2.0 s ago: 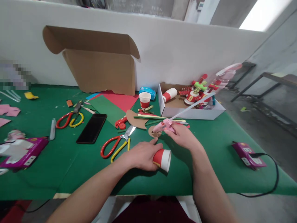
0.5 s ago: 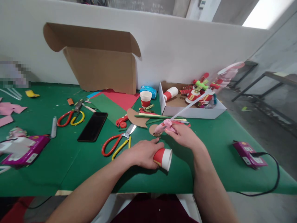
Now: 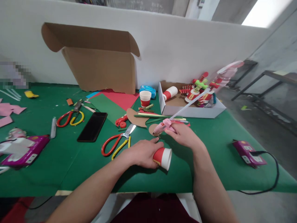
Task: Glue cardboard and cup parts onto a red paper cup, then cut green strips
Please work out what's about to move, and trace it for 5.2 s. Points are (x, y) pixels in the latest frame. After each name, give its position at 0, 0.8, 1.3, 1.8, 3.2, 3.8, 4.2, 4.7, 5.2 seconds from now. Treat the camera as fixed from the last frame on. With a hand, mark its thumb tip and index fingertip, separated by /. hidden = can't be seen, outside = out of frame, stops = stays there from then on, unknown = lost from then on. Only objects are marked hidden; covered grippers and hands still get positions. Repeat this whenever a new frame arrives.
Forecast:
red and white paper cup: (162, 158) (162, 158) (162, 158) (162, 158) (163, 158) (162, 158) (162, 159) (161, 158) (141, 114)
pink hot glue gun: (164, 126) (174, 124) (173, 124) (173, 125) (174, 124) (175, 122) (182, 116) (198, 128) (200, 132)
left hand: (158, 167)/(160, 153) (158, 167)/(160, 154) (157, 167)/(160, 153) (158, 167)/(159, 153) (157, 167)/(160, 154) (157, 167)/(160, 154) (157, 169)/(160, 154) (156, 167)/(159, 152) (145, 120)/(138, 110)
right hand: (166, 130)/(169, 134) (176, 128)/(177, 130) (174, 130)/(175, 131) (174, 129)/(176, 130) (175, 129)/(177, 131) (175, 124)/(175, 126) (182, 124)/(183, 123) (199, 132)/(204, 139) (159, 134)/(160, 120)

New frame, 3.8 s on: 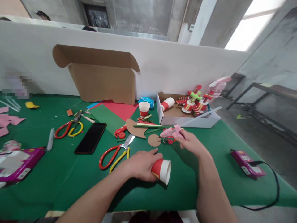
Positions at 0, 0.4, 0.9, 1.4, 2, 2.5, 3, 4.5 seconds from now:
red and white paper cup: (161, 170) (161, 170) (160, 170) (140, 125) (144, 130) (142, 129) (145, 131) (153, 142)
pink hot glue gun: (173, 132) (179, 126) (196, 138) (196, 141) stops
round cardboard disc: (154, 141) (154, 141) (154, 141) (154, 141) (164, 139) (164, 152) stops
left hand: (156, 181)/(159, 165) (156, 182)/(159, 166) (155, 180)/(158, 164) (144, 131)/(137, 121) (145, 134)/(140, 124) (144, 132)/(138, 123) (146, 135)/(141, 124) (155, 144)/(155, 131)
right hand: (173, 134)/(173, 136) (179, 134)/(180, 133) (197, 141)/(202, 149) (158, 144)/(158, 130) (167, 133)/(163, 130) (169, 132)/(162, 127) (164, 135)/(157, 129) (166, 141)/(156, 137)

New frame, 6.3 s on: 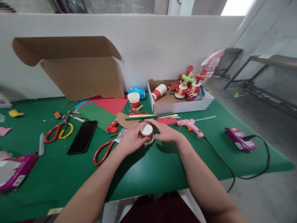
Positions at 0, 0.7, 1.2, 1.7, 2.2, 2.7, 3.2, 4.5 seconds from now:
red and white paper cup: (147, 133) (146, 133) (147, 133) (148, 132) (147, 133) (143, 128) (137, 122) (140, 124)
left hand: (148, 137)/(149, 125) (130, 127)/(138, 122) (137, 139)/(143, 125) (150, 140)/(148, 128) (149, 139)/(147, 130) (146, 134)/(142, 122) (141, 125)/(135, 116) (143, 129)/(138, 116)
right hand: (152, 137)/(143, 122) (143, 137)/(138, 122) (144, 138)/(144, 128) (144, 137)/(145, 126) (154, 116)/(155, 125) (154, 115)/(154, 123) (153, 116)/(150, 124) (148, 118)/(141, 120)

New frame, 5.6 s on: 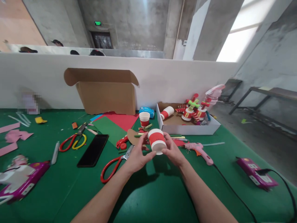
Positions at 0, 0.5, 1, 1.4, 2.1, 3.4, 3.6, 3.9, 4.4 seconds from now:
red and white paper cup: (157, 141) (152, 140) (148, 149) (152, 142) (153, 142) (150, 143) (149, 145) (150, 149) (150, 146)
left hand: (155, 149)/(150, 133) (151, 146)/(147, 131) (149, 156)/(146, 131) (151, 147)/(144, 129) (151, 146)/(150, 136) (152, 151)/(147, 131) (152, 156)/(147, 131) (149, 160)/(149, 131) (151, 157)/(147, 129)
right hand: (162, 150)/(158, 134) (152, 153)/(155, 134) (148, 163)/(151, 132) (148, 151)/(156, 130) (150, 150)/(156, 132) (149, 155)/(155, 130) (151, 158)/(154, 129) (151, 161)/(152, 131) (153, 157)/(154, 129)

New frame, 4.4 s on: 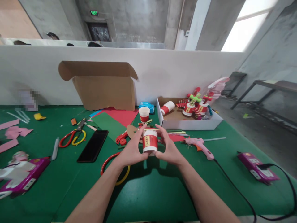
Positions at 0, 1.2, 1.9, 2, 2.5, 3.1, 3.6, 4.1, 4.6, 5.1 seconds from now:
red and white paper cup: (150, 141) (151, 141) (137, 134) (137, 135) (138, 135) (137, 134) (136, 135) (133, 138) (131, 142) (131, 142)
pink hot glue gun: (199, 143) (199, 143) (199, 143) (199, 143) (199, 144) (173, 136) (169, 137) (171, 134) (172, 135) (169, 135)
left hand: (151, 152)/(147, 124) (149, 153)/(149, 127) (134, 132)/(136, 131) (133, 132)/(136, 131) (135, 132)/(138, 131) (134, 129)/(140, 131) (131, 132)/(136, 130) (126, 137)/(133, 131) (121, 141)/(131, 133) unknown
right hand: (153, 153)/(154, 125) (148, 152)/(152, 126) (200, 135)/(198, 133) (206, 142)/(206, 144) (201, 149)/(202, 150) (173, 140)/(172, 142) (168, 141)/(165, 142) (171, 138)/(168, 142) (170, 139)/(169, 144) (169, 139)/(167, 144)

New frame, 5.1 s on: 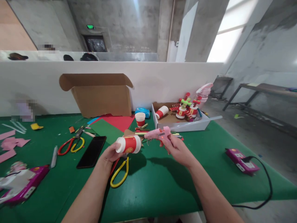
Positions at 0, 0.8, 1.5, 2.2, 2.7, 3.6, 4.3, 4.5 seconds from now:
red and white paper cup: (128, 145) (129, 145) (129, 145) (130, 144) (130, 143) (130, 141) (131, 139) (132, 139)

